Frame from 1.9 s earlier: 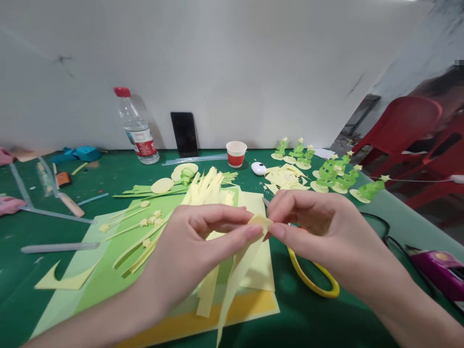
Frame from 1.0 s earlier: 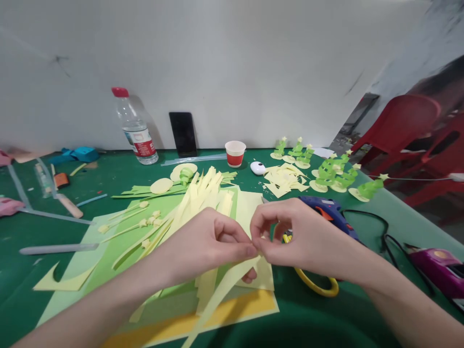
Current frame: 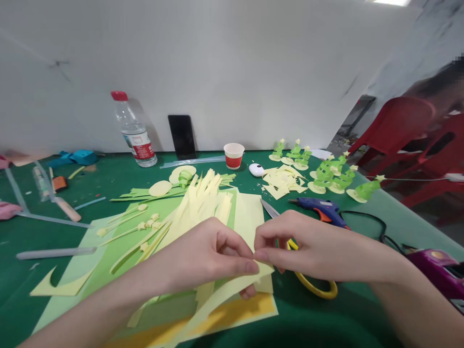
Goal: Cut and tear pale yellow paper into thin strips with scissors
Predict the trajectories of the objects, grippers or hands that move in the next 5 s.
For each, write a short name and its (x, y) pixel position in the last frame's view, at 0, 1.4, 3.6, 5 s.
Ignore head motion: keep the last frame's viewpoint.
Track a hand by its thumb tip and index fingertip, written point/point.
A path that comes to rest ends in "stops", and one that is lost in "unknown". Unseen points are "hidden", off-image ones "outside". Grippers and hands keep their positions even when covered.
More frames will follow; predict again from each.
pale yellow paper strip: (215, 302) (201, 299) (225, 268) (254, 261)
left hand: (264, 265)/(257, 291) (269, 273)/(265, 290) (266, 262)/(253, 279) (263, 264)/(253, 293)
right hand: (253, 256)/(274, 274) (255, 264)/(281, 290) (279, 271)/(273, 277) (270, 260)/(283, 288)

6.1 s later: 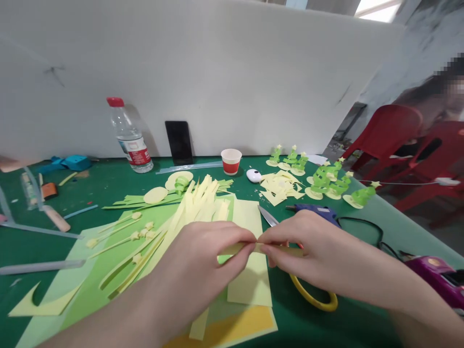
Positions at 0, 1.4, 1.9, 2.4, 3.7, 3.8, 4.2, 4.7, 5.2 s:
pale yellow paper strip: (250, 248) (264, 252) (257, 252) (273, 236) (262, 236) (262, 237) (252, 261) (243, 264) (240, 251)
left hand: (253, 245)/(262, 254) (259, 249)/(265, 258) (247, 249)/(254, 262) (247, 226)/(250, 215) (216, 235)/(212, 260) (214, 238)/(214, 245) (255, 264)/(247, 286) (244, 266)/(233, 273) (225, 255)/(222, 264)
right hand: (265, 247)/(279, 271) (275, 250)/(294, 271) (273, 251)/(299, 268) (292, 236)/(289, 251) (288, 232)/(294, 246) (288, 235)/(295, 247) (267, 262)/(265, 271) (266, 256)/(269, 264) (283, 217)/(281, 218)

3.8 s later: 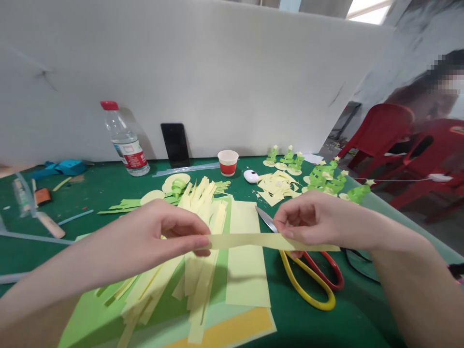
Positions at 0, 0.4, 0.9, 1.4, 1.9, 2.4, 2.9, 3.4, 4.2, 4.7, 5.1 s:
pale yellow paper strip: (257, 240) (248, 264) (239, 268) (236, 255) (238, 269) (207, 233) (245, 249) (251, 252) (275, 209) (261, 204) (253, 212)
left hand: (209, 242)/(210, 249) (251, 268)/(244, 289) (240, 270)/(229, 278) (220, 259)/(217, 269) (251, 275)/(235, 298) (205, 236)/(193, 248) (241, 243)/(245, 254) (232, 254)/(236, 269) (200, 190)/(231, 197) (240, 224)/(243, 238) (238, 230)/(240, 248)
right hand: (283, 237)/(291, 249) (263, 264)/(261, 274) (262, 259)/(265, 267) (278, 220)/(276, 220) (251, 278)/(252, 280) (297, 221)/(314, 225) (247, 251)/(254, 269) (268, 243)/(279, 266) (287, 209)/(301, 225) (298, 254)/(257, 186) (242, 229)/(240, 203)

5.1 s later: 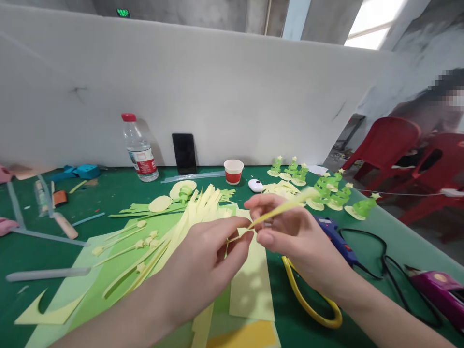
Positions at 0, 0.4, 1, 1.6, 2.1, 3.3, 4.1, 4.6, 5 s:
pale yellow paper strip: (261, 219) (257, 226) (249, 233) (237, 250) (244, 224) (248, 244) (252, 244) (256, 227) (253, 209)
left hand: (246, 237)/(247, 254) (245, 236)/(251, 243) (250, 241)/(256, 253) (251, 233)/(222, 267) (244, 232)/(255, 213) (253, 243)/(255, 262) (251, 246)/(247, 254) (226, 228)/(239, 231) (188, 197)/(204, 199)
right hand: (252, 234)/(250, 210) (247, 228)/(250, 226) (249, 245)/(247, 227) (257, 217)/(275, 237) (249, 223)/(244, 228) (263, 233)/(265, 248) (259, 240)/(260, 258) (269, 222)/(273, 241) (301, 208)/(305, 220)

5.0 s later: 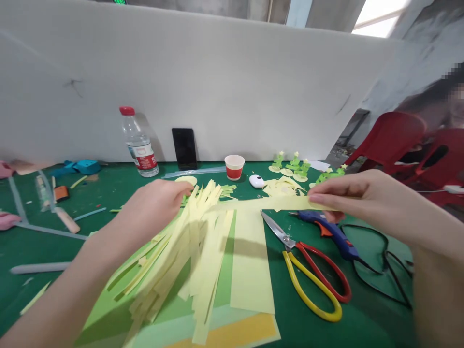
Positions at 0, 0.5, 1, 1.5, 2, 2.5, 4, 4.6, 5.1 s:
pale yellow paper strip: (254, 204) (240, 257) (234, 228) (250, 236) (256, 245) (253, 237) (257, 229) (272, 236) (243, 212)
left hand: (188, 192)/(204, 194) (259, 249)/(259, 277) (234, 228)/(225, 255) (236, 231)/(231, 252) (256, 239)/(264, 244) (239, 233)/(242, 243) (248, 226)/(249, 237) (243, 230)/(240, 249) (210, 210)/(201, 225)
right hand: (303, 203)/(307, 215) (266, 241)/(270, 262) (324, 187)/(323, 194) (282, 232)/(295, 259) (264, 240)/(266, 261) (271, 236)/(278, 259) (268, 227)/(266, 237) (284, 230)/(289, 241) (320, 213)/(334, 223)

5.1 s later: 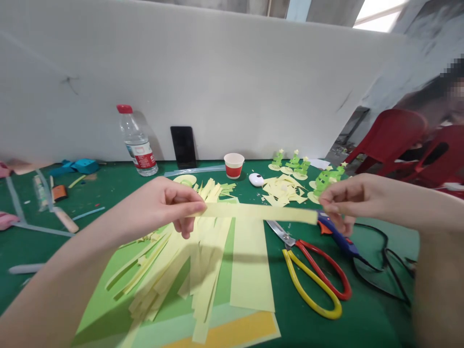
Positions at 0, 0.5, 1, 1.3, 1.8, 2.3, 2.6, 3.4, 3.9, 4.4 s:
pale yellow paper strip: (243, 211) (241, 238) (251, 240) (234, 211) (239, 241) (260, 264) (257, 254) (248, 263) (247, 258) (247, 249)
left hand: (210, 208)/(200, 224) (241, 239)/(233, 260) (228, 230)/(222, 250) (194, 204)/(188, 217) (232, 237)/(229, 259) (236, 245)/(226, 266) (215, 238)/(212, 243) (245, 251)/(230, 265) (221, 238)/(205, 248) (227, 243)/(218, 255)
right hand: (321, 211)/(335, 221) (247, 233)/(246, 239) (260, 236)/(268, 245) (270, 211)/(274, 219) (242, 245)/(245, 245) (243, 254)/(257, 258) (254, 252)/(275, 259) (243, 260)/(258, 266) (269, 268)/(278, 283) (271, 242)/(268, 248)

